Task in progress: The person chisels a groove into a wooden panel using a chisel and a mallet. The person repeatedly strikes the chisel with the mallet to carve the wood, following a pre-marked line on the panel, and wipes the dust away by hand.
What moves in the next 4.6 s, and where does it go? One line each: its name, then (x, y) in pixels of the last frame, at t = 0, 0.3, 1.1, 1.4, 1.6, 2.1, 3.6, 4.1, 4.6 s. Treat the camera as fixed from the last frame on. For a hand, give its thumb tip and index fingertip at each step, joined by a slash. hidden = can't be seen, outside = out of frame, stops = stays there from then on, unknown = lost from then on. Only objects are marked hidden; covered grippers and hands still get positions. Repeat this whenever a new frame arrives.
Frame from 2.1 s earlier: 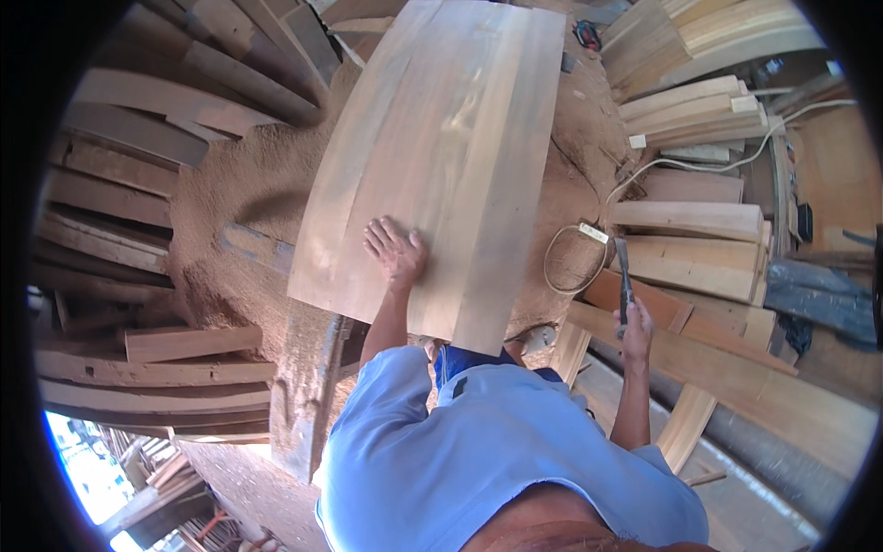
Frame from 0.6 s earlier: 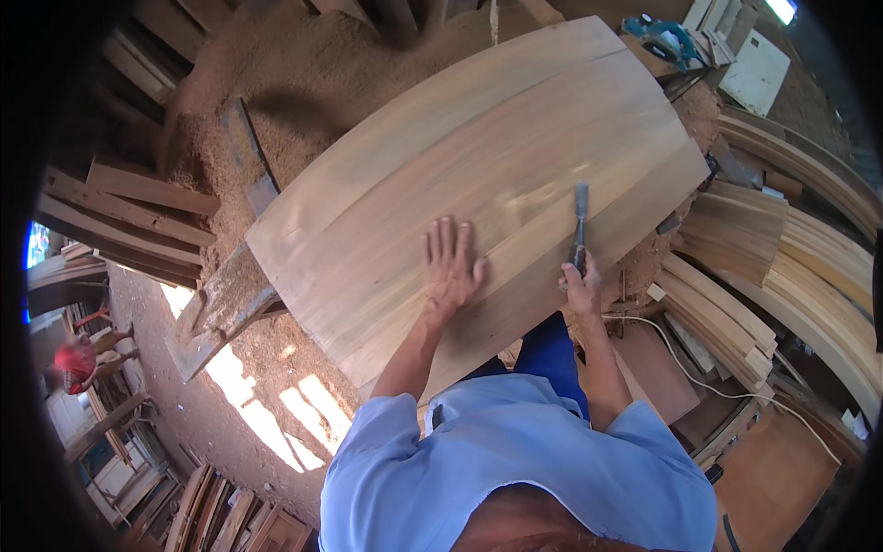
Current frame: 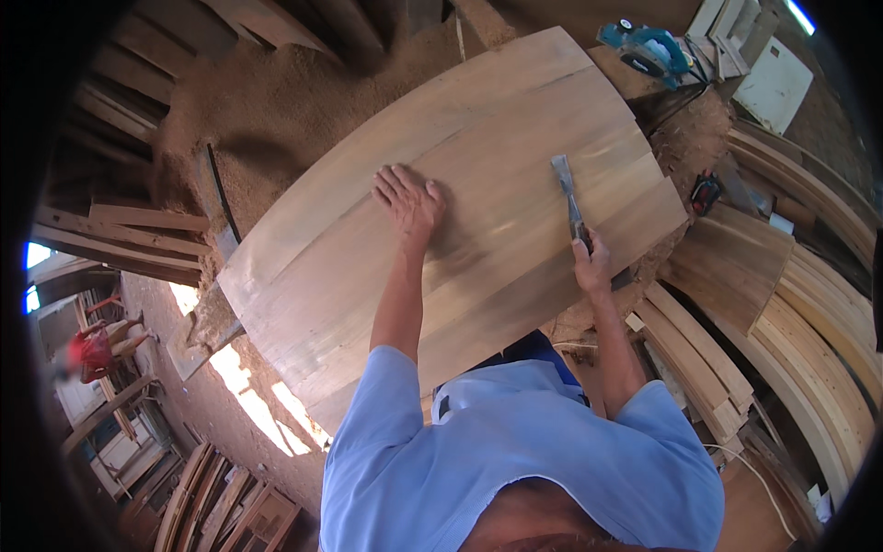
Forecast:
metal chisel with black handle: (575, 214) (583, 213) (551, 171) (529, 145) (612, 155) (608, 99) (586, 89) (566, 103) (562, 98)
left hand: (430, 183)/(392, 166) (509, 163)/(485, 132) (512, 194)/(505, 148) (544, 156)/(543, 119) (627, 140)/(625, 112) (633, 90)/(625, 72) (613, 82)/(605, 65) (598, 87)/(591, 71) (595, 87)/(587, 65)
right hand: (577, 241)/(584, 230) (582, 240)/(583, 232) (565, 204)/(570, 176) (570, 160)/(570, 136) (575, 149)/(576, 124) (589, 97)/(590, 83) (577, 90)/(574, 80) (564, 106)/(565, 94) (545, 100)/(552, 93)

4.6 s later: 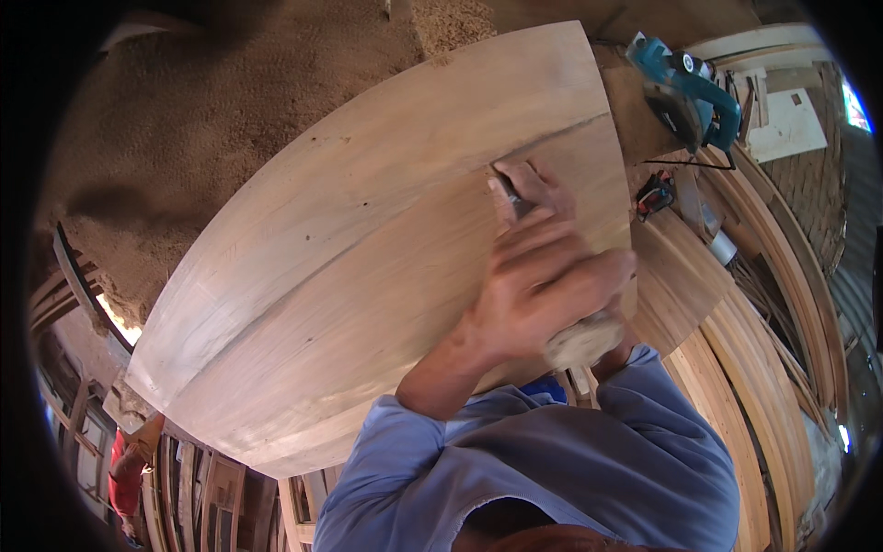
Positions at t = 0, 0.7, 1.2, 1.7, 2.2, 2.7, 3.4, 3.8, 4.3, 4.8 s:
metal chisel with black handle: (538, 241) (564, 236) (629, 146) (632, 109) (651, 125) (664, 108) (657, 200) (588, 242) (413, 339) (319, 346)
left hand: (610, 301)/(621, 256) (652, 291)/(666, 246) (478, 182)/(435, 73) (468, 113)/(425, 36) (708, 134)/(722, 118) (714, 125)/(731, 113) (695, 255)/(718, 197) (359, 297)/(303, 278) (462, 386)/(466, 370) (358, 374)/(320, 373)
right hand: (501, 183)/(516, 168) (505, 213)/(510, 185) (550, 150)/(544, 141) (556, 130)/(555, 126) (549, 138)/(556, 122) (564, 126)/(569, 125) (602, 161)/(610, 146) (546, 198)/(540, 173) (386, 302)/(369, 270) (296, 333)/(282, 307)

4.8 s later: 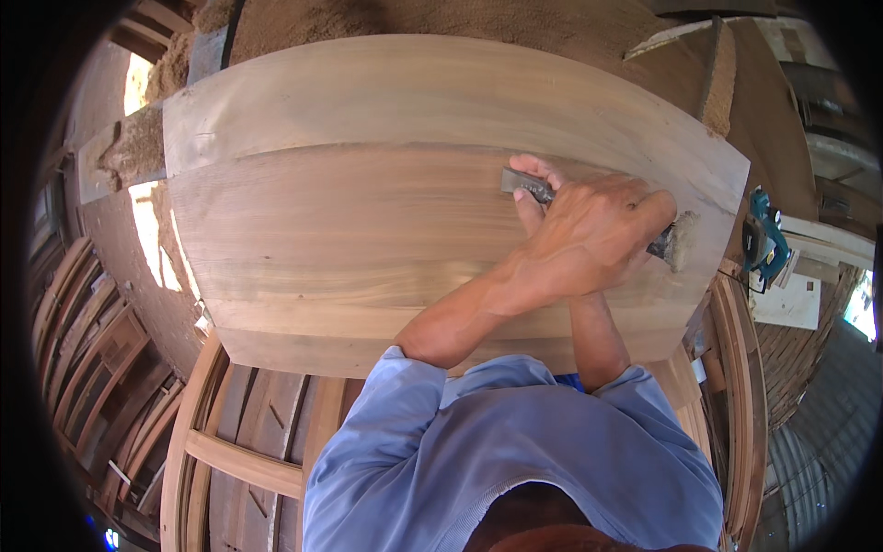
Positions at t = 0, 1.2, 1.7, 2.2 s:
metal chisel with black handle: (586, 210) (638, 192) (662, 198) (679, 206)
left hand: (633, 247)/(652, 219) (685, 214)/(692, 197) (706, 222)/(714, 202) (715, 226)/(725, 209)
right hand: (513, 192)/(520, 163) (565, 172)/(567, 159) (599, 175)/(601, 165) (615, 177)/(618, 165)

